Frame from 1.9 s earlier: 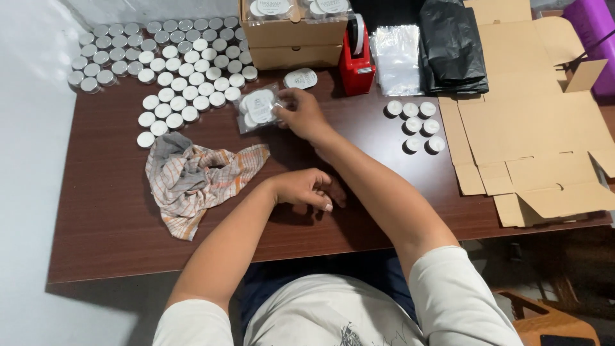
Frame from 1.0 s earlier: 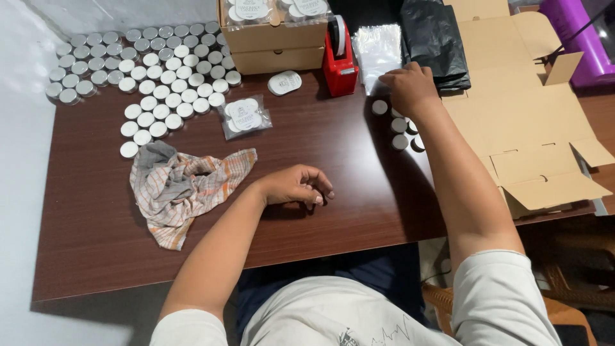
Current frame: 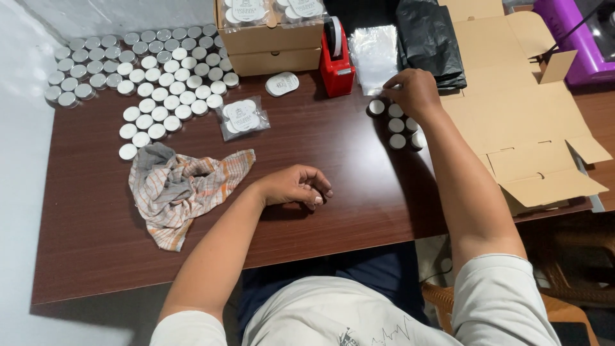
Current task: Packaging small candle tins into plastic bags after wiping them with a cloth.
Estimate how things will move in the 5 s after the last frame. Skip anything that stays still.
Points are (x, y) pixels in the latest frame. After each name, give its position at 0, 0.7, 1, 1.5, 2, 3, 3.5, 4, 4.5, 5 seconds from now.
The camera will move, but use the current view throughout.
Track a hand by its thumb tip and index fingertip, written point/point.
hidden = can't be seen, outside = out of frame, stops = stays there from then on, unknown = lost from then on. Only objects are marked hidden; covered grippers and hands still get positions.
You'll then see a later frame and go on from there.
clear plastic bag: hidden (375, 73) (375, 68) (377, 61) (319, 142) (303, 142) (318, 134) (310, 132) stops
white tealight candle tin: (377, 107) (377, 107) (377, 107) (377, 107) (377, 107) (377, 107) (377, 107) (377, 107) (379, 104) (341, 134)
left hand: (320, 204)/(330, 190) (320, 202)/(329, 187) (320, 202)/(329, 187) (322, 199)/(328, 188) (317, 160)/(313, 143) (292, 140)/(292, 135) (299, 139)/(298, 133) (318, 160)/(312, 159) (307, 156)/(310, 151) (312, 160)/(311, 153)
right hand: (385, 90)/(385, 86) (370, 102)/(375, 87) (365, 103)/(376, 85) (402, 56)/(398, 66) (339, 121)/(338, 136) (369, 86)/(369, 68) (339, 134)/(337, 127) (324, 150)/(323, 147) (374, 120)/(374, 104) (342, 142)/(342, 138)

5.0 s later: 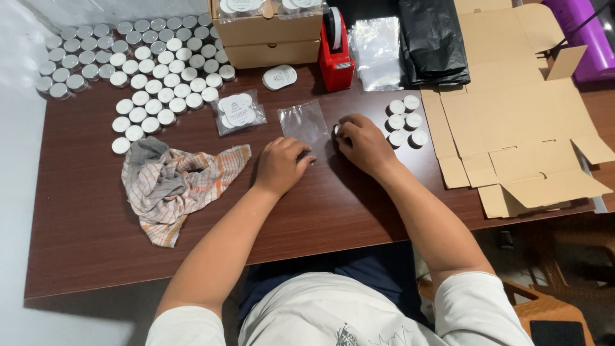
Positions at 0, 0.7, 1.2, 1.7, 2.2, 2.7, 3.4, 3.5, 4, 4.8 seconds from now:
white tealight candle tin: (339, 131) (313, 146) (309, 141) (300, 120) stops
white tealight candle tin: (397, 107) (397, 107) (397, 107) (397, 107) (397, 109) (339, 138) (311, 140) (308, 139) (299, 133) (299, 133)
white tealight candle tin: (396, 122) (396, 122) (396, 122) (396, 122) (396, 122) (396, 122) (396, 122) (396, 122) (392, 124) (325, 159)
right hand: (340, 139)/(340, 135) (317, 157)/(324, 154) (318, 154)/(320, 153) (329, 139)/(334, 147) (382, 118)/(389, 110) (335, 144)/(339, 133) (322, 147)/(333, 143) (323, 149)/(329, 142) (384, 120)/(394, 114) (323, 172)/(324, 159)

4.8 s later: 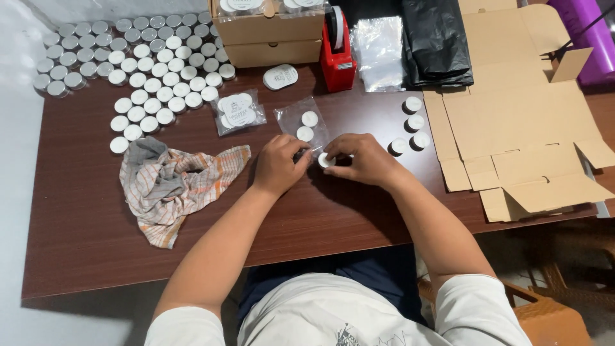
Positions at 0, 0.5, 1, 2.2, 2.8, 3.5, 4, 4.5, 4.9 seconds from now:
white tealight candle tin: (305, 134) (305, 134) (305, 134) (305, 134) (293, 124) stops
white tealight candle tin: (327, 160) (319, 130) (314, 125) (314, 125) (318, 129) (317, 136) stops
white tealight candle tin: (399, 146) (399, 146) (390, 141) (318, 153) (304, 137) stops
white oval printed label: hidden hidden hidden hidden hidden (281, 76) (278, 77) (298, 94) (333, 146)
right hand: (324, 172)/(325, 159) (330, 141)/(335, 143) (383, 151)/(390, 134) (321, 163)/(318, 153) (327, 150)/(329, 139) (305, 101)/(301, 90) (287, 83)/(287, 84) (311, 92)/(304, 91) (341, 140)/(339, 148)

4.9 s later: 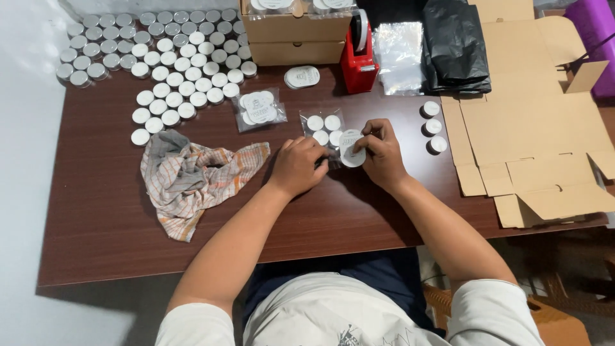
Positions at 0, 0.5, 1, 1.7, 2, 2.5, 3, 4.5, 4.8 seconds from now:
white oval printed label: (353, 148) (365, 153) (338, 163) (332, 155) (332, 146) (332, 143) (331, 138) (327, 134) (326, 134)
left hand: (325, 162)/(325, 156) (320, 158)/(323, 153) (328, 149)/(325, 147) (333, 154)/(332, 154) (332, 156)/(333, 155) (331, 159)/(331, 156) (334, 161)/(335, 158) (325, 154)/(315, 132) (322, 153)/(314, 139)
right hand: (359, 143)/(358, 150) (357, 149)/(352, 144) (349, 163)/(348, 161) (338, 169)/(338, 165) (339, 165)/(340, 161) (336, 162)/(338, 150) (343, 155)/(348, 157) (339, 151)/(341, 132) (337, 152)/(341, 133)

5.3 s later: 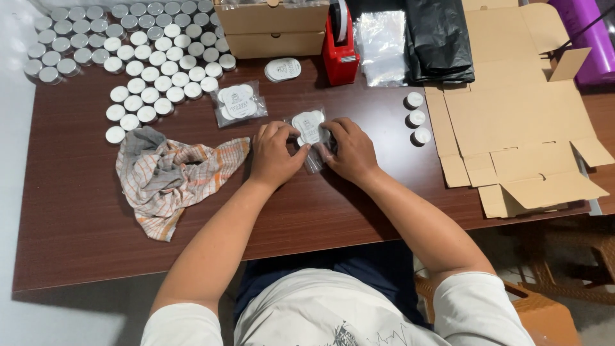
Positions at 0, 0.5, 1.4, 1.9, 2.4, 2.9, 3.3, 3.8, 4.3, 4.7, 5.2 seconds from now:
clear plastic bag: (309, 135) (313, 138) (319, 141) (319, 148) (318, 150) (319, 156) stops
white tealight candle tin: (316, 117) (318, 119) (324, 145) (328, 160) stops
white tealight candle tin: (298, 122) (299, 123) (307, 148) (311, 163) stops
left hand: (307, 147)/(298, 136) (292, 158)/(297, 141) (301, 137)/(303, 133) (296, 131)/(296, 127) (296, 132)/(297, 127) (291, 151)/(296, 148) (311, 179)/(313, 152) (316, 172)/(315, 156) stops
right hand: (321, 145)/(323, 125) (333, 165)/(329, 124) (343, 134)/(340, 130) (344, 128)/(339, 125) (339, 129)/(335, 124) (339, 144)/(336, 140) (340, 148)/(336, 144) (337, 150)/(334, 145) (333, 95)/(339, 86) (352, 47)/(346, 54) (352, 63)/(350, 79)

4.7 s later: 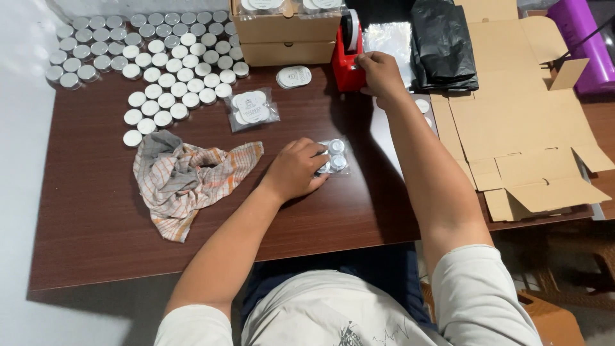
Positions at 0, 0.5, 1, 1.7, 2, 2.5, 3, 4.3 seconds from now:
clear plastic bag: (331, 158) (332, 159) (332, 156) (330, 156) (329, 155) (329, 157) (335, 139) (327, 134)
piece of clear tape: (356, 61) (359, 69) (338, 130) (330, 149) (328, 151) hidden hidden hidden
left hand: (326, 175)/(326, 162) (327, 176)/(326, 162) (326, 174)/(323, 160) (318, 173)/(319, 161) (324, 173)/(321, 161) (322, 171)/(315, 148) (298, 133)/(295, 125) (312, 141)/(312, 129)
right hand: (361, 56)/(356, 63) (361, 72)/(359, 87) (343, 127)/(342, 125) (326, 153)/(335, 144) (331, 155)/(342, 147) (338, 178)/(336, 141) (340, 150)/(340, 110) (342, 132)/(336, 124)

